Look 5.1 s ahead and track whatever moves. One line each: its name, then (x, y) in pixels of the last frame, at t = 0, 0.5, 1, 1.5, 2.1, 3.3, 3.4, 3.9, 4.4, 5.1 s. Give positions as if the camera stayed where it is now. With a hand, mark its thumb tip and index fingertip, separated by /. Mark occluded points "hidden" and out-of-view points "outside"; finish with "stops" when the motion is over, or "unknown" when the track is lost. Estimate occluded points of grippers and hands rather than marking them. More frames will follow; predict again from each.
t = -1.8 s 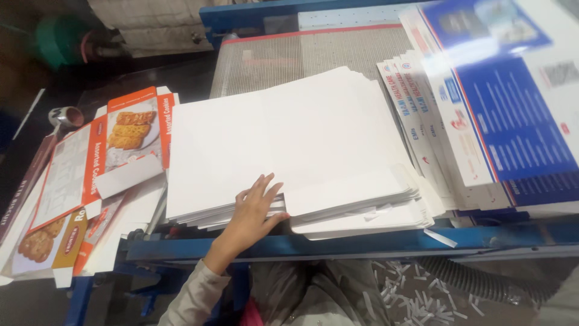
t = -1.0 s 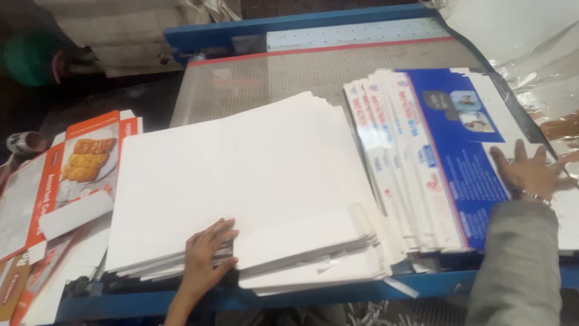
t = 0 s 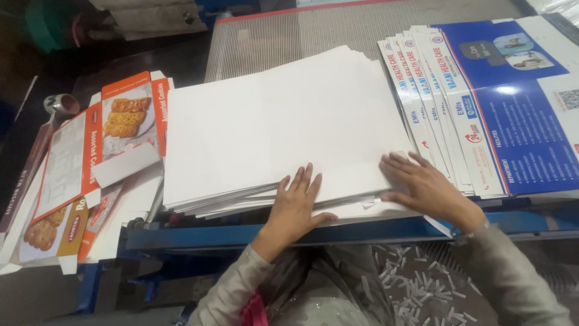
blue and white printed folder: (276, 129) (274, 127) (261, 126) (257, 123) stops
left hand: (336, 219)/(316, 173) (358, 173)/(341, 166) (359, 148)/(357, 142) (358, 155)/(363, 147) stops
right hand: (384, 198)/(379, 163) (374, 146)/(379, 151) (371, 145)/(370, 140) (366, 151)/(367, 149) (369, 148)/(370, 144) (370, 149)/(370, 144) (371, 150)/(371, 145) (368, 150)/(369, 144) (392, 147)/(395, 142) (370, 150)/(370, 145)

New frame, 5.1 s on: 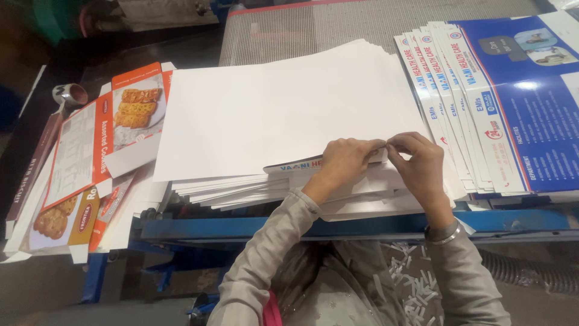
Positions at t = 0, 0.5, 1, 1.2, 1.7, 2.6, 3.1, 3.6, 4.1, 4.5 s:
left hand: (376, 153)/(384, 143) (377, 155)/(385, 145) (379, 160)/(385, 148) (378, 157)/(384, 147) (377, 159)/(384, 151) (371, 146)/(377, 138) (372, 139)/(367, 138) (363, 142)/(355, 125) (326, 146)/(325, 125) (325, 151)/(329, 125)
right hand: (389, 145)/(389, 141) (391, 148)/(390, 142) (394, 152)/(394, 144) (390, 152)/(390, 144) (389, 152)/(395, 152) (449, 183)/(451, 179) (409, 166)/(409, 159) (376, 144)/(377, 139) (377, 144)/(380, 148) (313, 157)/(305, 140)

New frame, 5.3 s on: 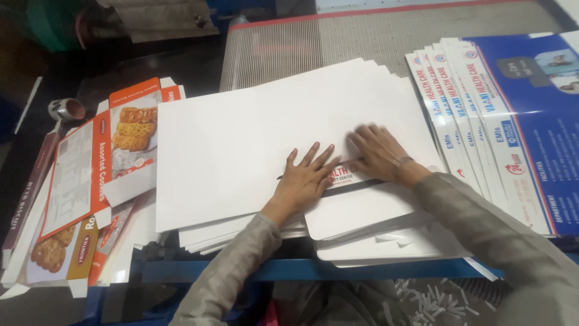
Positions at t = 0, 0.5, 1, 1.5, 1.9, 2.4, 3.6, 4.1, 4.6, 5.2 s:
blue and white printed folder: (285, 145) (291, 133) (291, 134) (300, 135) (527, 48) (578, 103) stops
blue and white printed folder: hidden (248, 210) (248, 210) (248, 210) (248, 210) (248, 210) (279, 154) (275, 150) (275, 153) (279, 149)
left hand: (333, 179)/(339, 157) (359, 193)/(347, 179) (386, 188)/(374, 188) (387, 178)/(370, 187) (372, 238)/(353, 184) (356, 242)/(332, 194) (370, 194)/(370, 182) (371, 199)/(373, 187) (378, 210)/(386, 182) (368, 200)/(383, 184)
right hand: (347, 165)/(352, 136) (370, 190)/(371, 182) (379, 190)/(381, 183) (373, 189)/(375, 184) outside (527, 202)/(535, 171) (386, 188)/(381, 180) (383, 193)/(382, 184) (397, 198)/(398, 188) (405, 191)/(410, 191)

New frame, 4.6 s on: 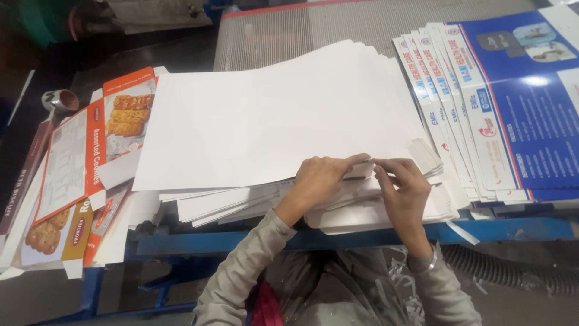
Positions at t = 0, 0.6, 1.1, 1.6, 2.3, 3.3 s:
blue and white printed folder: (264, 125) (268, 124) (261, 128) (261, 127) (272, 126) (278, 121)
left hand: (359, 182)/(367, 156) (351, 174)/(365, 159) (356, 157)/(350, 154) (331, 156)/(323, 134) (309, 167)/(319, 143) (328, 181)/(317, 157)
right hand: (376, 168)/(376, 159) (385, 165)/(390, 166) (410, 184)/(410, 173) (370, 151)/(372, 148) (302, 169)/(294, 138) (351, 174)/(354, 158)

